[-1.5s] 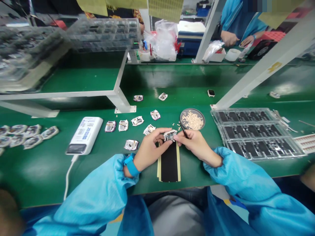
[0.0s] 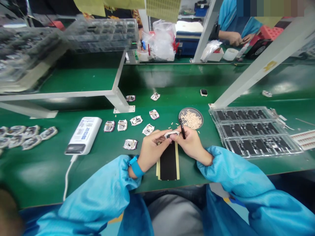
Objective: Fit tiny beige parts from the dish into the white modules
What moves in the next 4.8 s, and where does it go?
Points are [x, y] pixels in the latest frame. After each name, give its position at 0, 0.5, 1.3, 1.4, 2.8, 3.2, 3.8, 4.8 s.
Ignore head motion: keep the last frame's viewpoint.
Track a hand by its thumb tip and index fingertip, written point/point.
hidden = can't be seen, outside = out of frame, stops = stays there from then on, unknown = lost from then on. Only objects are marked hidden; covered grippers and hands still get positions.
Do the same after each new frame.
white module: [172, 134] [171, 136] [176, 133] [174, 130] [157, 97] stops
white module: [156, 96] [156, 96] [156, 96] [156, 96] [166, 113] stops
white module: [130, 98] [130, 98] [130, 98] [130, 98] hidden hidden hidden [169, 141]
black tweezers: [183, 129] [186, 128] [183, 134] [188, 126] [200, 120] [196, 122] [193, 127] [192, 127]
left hand: [172, 139]/[173, 131] [172, 138]/[174, 131] [168, 133]/[170, 128] [167, 130]/[169, 125] [162, 116]/[167, 110] [111, 109]/[109, 108] unknown
right hand: [169, 136]/[174, 136] [176, 133]/[175, 129] [178, 134]/[177, 132] [183, 128]/[182, 126] [191, 122]/[189, 127] [185, 129]/[185, 126] [182, 135]/[183, 133] [180, 132]/[182, 131]

